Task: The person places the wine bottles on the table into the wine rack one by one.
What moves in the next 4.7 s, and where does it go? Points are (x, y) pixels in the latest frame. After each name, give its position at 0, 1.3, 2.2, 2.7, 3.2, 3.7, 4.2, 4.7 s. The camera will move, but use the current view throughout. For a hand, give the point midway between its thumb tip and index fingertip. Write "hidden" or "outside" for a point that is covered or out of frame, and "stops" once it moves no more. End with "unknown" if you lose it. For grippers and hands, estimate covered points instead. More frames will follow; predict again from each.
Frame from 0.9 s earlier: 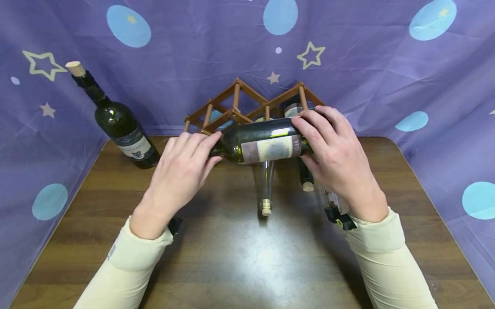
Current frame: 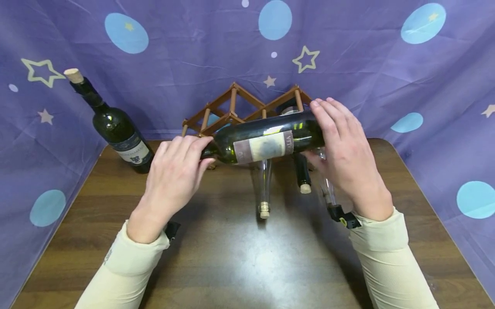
dark green wine bottle with mauve and cream label: (257, 142) (222, 140) (197, 171) (184, 182) (177, 185) (177, 186) (178, 184) (185, 183)
left hand: (206, 146) (172, 157) (154, 194) (145, 207) (139, 213) (140, 215) (146, 215) (155, 219)
right hand: (304, 128) (322, 139) stops

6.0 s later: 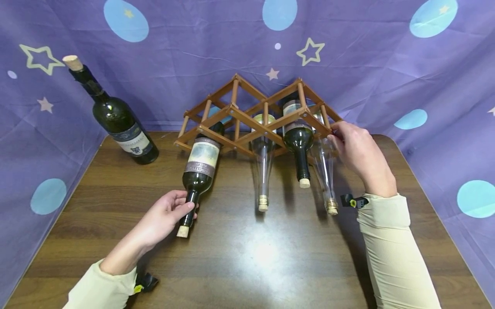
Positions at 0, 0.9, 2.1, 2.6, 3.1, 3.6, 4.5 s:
dark green wine bottle with mauve and cream label: (201, 167) (205, 151) (207, 144) stops
left hand: (187, 201) (194, 181) (197, 171) (197, 170) (197, 169) (185, 162) (150, 145)

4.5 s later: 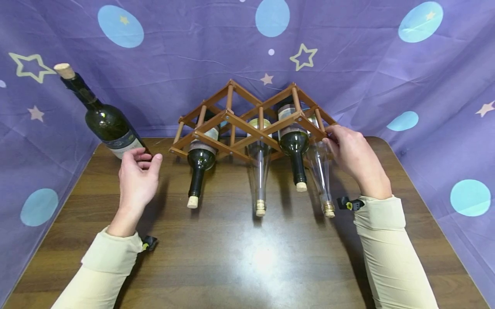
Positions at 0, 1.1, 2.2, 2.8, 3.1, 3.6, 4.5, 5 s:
dark green wine bottle with blue and white label: (112, 130) (114, 131) (112, 132) (101, 128) (97, 125) (101, 121) (140, 132) (165, 137)
left hand: (145, 152) (112, 137) (115, 136) (107, 132) (108, 132) (117, 130) (160, 137) (186, 144)
right hand: (319, 137) (319, 137) (319, 137) (322, 135) (322, 133) (323, 129) (306, 135) (289, 144)

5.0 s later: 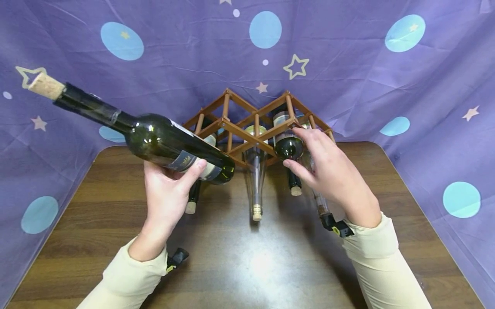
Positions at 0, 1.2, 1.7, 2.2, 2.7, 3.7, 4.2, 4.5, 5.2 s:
dark green wine bottle with blue and white label: (166, 142) (208, 154) (210, 156) (211, 155) (223, 148) (243, 138) (246, 143) (241, 148) (242, 155)
left hand: (185, 149) (227, 161) (228, 162) (229, 161) (217, 156) (160, 136) (185, 143) (199, 148) (204, 156)
right hand: (284, 147) (243, 171) (242, 171) (244, 168) (254, 160) (277, 147) (279, 148) (278, 151) (276, 153)

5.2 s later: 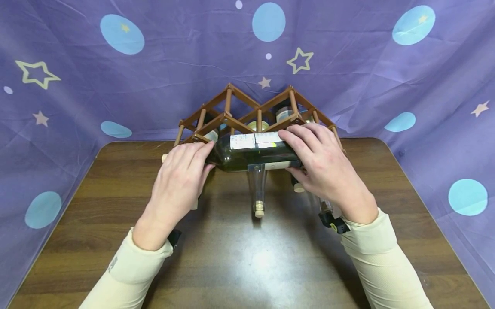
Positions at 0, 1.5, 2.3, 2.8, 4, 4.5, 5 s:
dark green wine bottle with blue and white label: (244, 152) (235, 159) (221, 163) (214, 169) (201, 176) (203, 176) (211, 174)
left hand: (206, 152) (187, 171) (172, 191) (172, 203) (171, 219) (177, 220) (188, 216)
right hand: (279, 150) (282, 144) (306, 127) (311, 129) (316, 138) stops

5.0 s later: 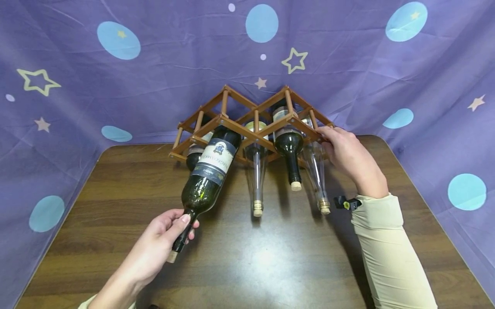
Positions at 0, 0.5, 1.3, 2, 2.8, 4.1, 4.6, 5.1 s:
dark green wine bottle with blue and white label: (209, 174) (214, 169) (223, 157) (225, 146) (226, 137) (226, 132) stops
left hand: (186, 216) (195, 213) (212, 200) (218, 185) (219, 172) (220, 163) stops

